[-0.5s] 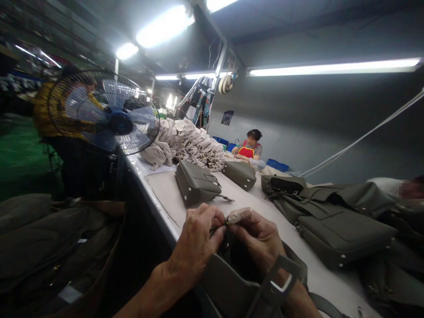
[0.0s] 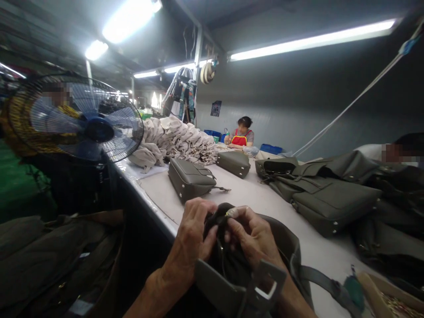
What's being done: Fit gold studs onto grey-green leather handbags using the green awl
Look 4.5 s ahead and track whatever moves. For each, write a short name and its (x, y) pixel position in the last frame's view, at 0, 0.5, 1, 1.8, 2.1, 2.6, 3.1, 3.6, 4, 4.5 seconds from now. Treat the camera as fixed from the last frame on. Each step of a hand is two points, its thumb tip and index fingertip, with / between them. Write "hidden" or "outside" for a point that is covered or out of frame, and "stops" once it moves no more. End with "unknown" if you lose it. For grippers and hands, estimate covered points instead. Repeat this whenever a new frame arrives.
grey-green leather handbag: (252, 269) (259, 272) (262, 270) (269, 274) (256, 268) (255, 267) (259, 278) (263, 274) (268, 278) (269, 284)
left hand: (210, 223)/(217, 211) (219, 224)/(214, 215) (215, 222)/(213, 211) (211, 221)/(213, 217) (208, 225)/(210, 220) (208, 226)/(209, 221) (215, 230)/(214, 225) (217, 226)/(217, 226) (222, 229)/(222, 226) (237, 236)/(229, 227)
right hand: (228, 218)/(230, 222) (228, 224)/(229, 227) (233, 227)/(231, 229) (228, 238)/(223, 240) (220, 238)/(216, 237) (219, 235)/(219, 236) (223, 236)/(228, 240) (225, 233)/(232, 239) (229, 234)/(234, 236) (239, 231)/(245, 235)

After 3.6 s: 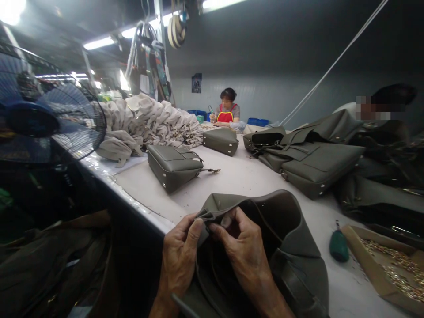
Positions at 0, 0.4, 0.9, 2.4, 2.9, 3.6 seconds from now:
grey-green leather handbag: (258, 261) (264, 263) (265, 268) (276, 288) outside outside
left hand: (202, 217)/(204, 214) (207, 219)/(210, 214) (227, 223)/(218, 213) (316, 233)/(294, 244) (248, 234)/(243, 248) (242, 259)/(235, 259)
right hand: (212, 222)/(221, 227) (217, 223)/(223, 223) (228, 217)/(236, 220) (278, 206)/(260, 191) (268, 297)/(248, 259) (263, 311)/(242, 277)

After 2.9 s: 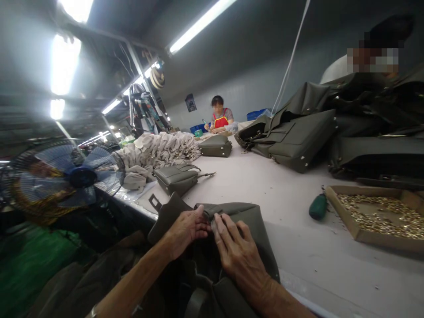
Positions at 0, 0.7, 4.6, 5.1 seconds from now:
grey-green leather handbag: (215, 256) (206, 262) hidden hidden
left hand: (206, 206)/(211, 218) (206, 223)/(207, 227) unknown
right hand: (220, 240)/(212, 223) (219, 250)/(210, 235) (384, 213)/(388, 215) (374, 208)/(378, 209)

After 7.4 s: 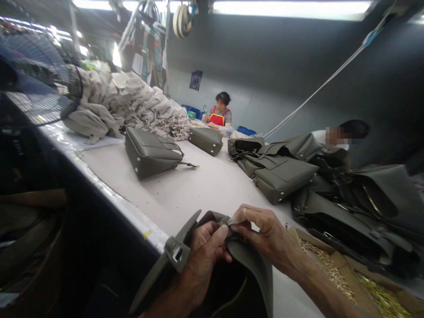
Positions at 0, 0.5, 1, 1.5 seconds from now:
grey-green leather handbag: (219, 278) (226, 277) (224, 287) (228, 286)

